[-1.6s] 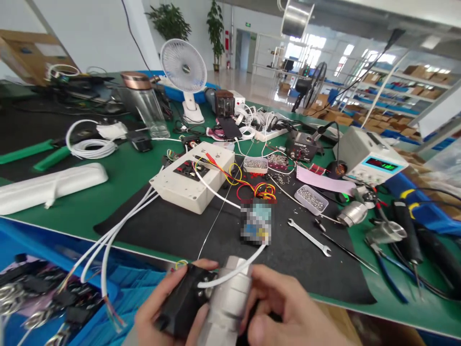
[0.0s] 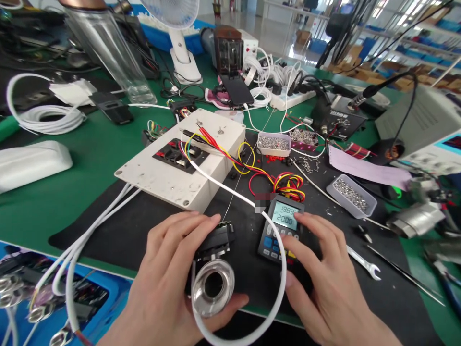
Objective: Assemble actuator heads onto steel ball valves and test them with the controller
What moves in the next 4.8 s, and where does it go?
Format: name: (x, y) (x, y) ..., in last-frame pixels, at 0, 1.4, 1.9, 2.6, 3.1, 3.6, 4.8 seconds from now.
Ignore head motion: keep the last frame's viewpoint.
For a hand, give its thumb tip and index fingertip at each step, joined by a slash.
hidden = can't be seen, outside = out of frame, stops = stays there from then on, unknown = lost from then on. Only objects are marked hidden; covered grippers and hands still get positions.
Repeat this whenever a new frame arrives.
left hand: (234, 282)/(217, 224) (234, 283)/(219, 224) (241, 294)/(218, 225) (242, 309)/(217, 224) (243, 313)/(217, 225) (244, 312)/(216, 225) (240, 294)/(218, 225)

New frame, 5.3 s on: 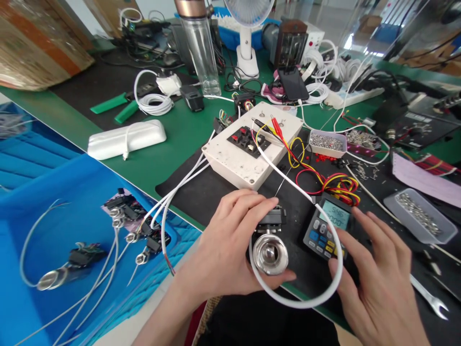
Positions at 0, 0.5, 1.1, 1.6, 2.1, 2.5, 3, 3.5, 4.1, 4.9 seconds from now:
left hand: (292, 279)/(278, 203) (292, 280)/(277, 204) (290, 270)/(279, 204) (287, 266)/(278, 203) (285, 265)/(280, 203) (286, 266)/(279, 204) (286, 266)/(278, 204) (285, 264)/(281, 204) (286, 265)/(280, 205) (288, 269)/(278, 205)
right hand: (334, 260)/(331, 232) (335, 260)/(332, 233) (334, 259)/(330, 232) (337, 259)/(343, 232) (332, 258)/(327, 232) (331, 258)/(327, 232) (331, 259)/(327, 232) (339, 263)/(340, 235) (371, 271)/(360, 262) (357, 263)/(348, 261)

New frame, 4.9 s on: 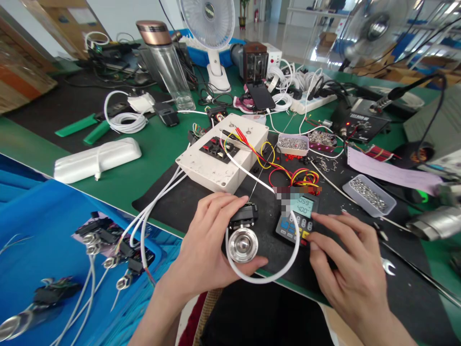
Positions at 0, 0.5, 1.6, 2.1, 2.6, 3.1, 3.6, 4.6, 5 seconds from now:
left hand: (262, 258)/(247, 203) (264, 261)/(247, 202) (261, 255)/(248, 201) (261, 255)/(249, 202) (260, 255)/(248, 202) (261, 254)/(249, 202) (263, 257)/(248, 201) (200, 162)/(201, 142) (210, 142)/(217, 145)
right hand: (317, 241)/(310, 241) (327, 244)/(318, 243) (305, 239)/(295, 217) (307, 239)/(297, 218) (304, 239)/(294, 218) (314, 239)/(304, 224) (316, 241)/(308, 227) (234, 142)/(240, 143) (235, 138)/(246, 141)

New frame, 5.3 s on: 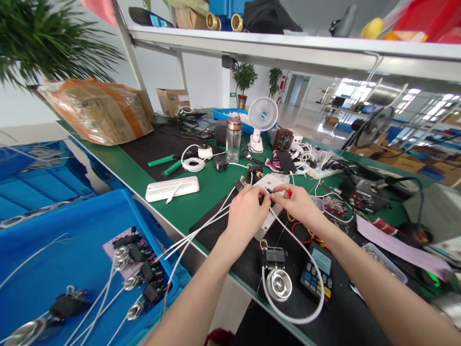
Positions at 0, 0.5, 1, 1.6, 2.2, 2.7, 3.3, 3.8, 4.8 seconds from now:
red and yellow test leads with alligator clips: (287, 195) (287, 196) (286, 198) (286, 198) (288, 198) (288, 192) (285, 192) (288, 201) (294, 222)
right hand: (271, 194)/(276, 194) (271, 193)/(276, 194) (277, 190)/(280, 196) (275, 191)/(279, 198) (275, 190)/(282, 200) (277, 192)/(282, 186) (277, 193)/(278, 187) (265, 202)/(265, 199) (269, 192)/(274, 196)

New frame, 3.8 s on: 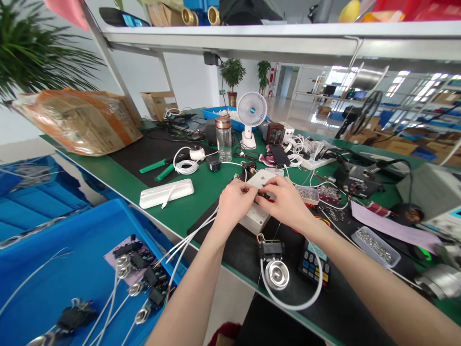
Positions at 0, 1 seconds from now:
red and yellow test leads with alligator clips: (281, 194) (288, 213)
left hand: (253, 189)/(256, 194) (256, 198)/(263, 192)
right hand: (259, 197)/(259, 194) (262, 186)/(268, 190)

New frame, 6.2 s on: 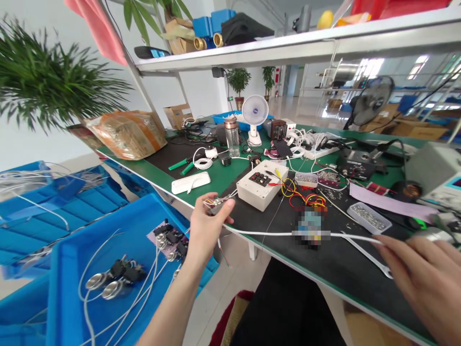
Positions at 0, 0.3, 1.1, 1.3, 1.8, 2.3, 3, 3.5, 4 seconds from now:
valve actuator with exposed green circuit board and white cable: (218, 205) (255, 216) (261, 214) stops
left hand: (231, 201)/(218, 195) (258, 214)/(250, 207) (254, 170)/(260, 171) (257, 175)/(261, 176) (251, 168)/(255, 171) (253, 164)/(255, 168) (251, 170)/(252, 169) (255, 180)/(259, 175) (255, 180)/(258, 175)
right hand: (379, 256)/(380, 246) (329, 201)/(322, 191) (279, 187)/(270, 183) (266, 176)/(267, 172) (260, 177)/(261, 172) (264, 172)/(252, 169) (263, 164)/(262, 164) (264, 167)/(263, 167) (265, 169)/(262, 169)

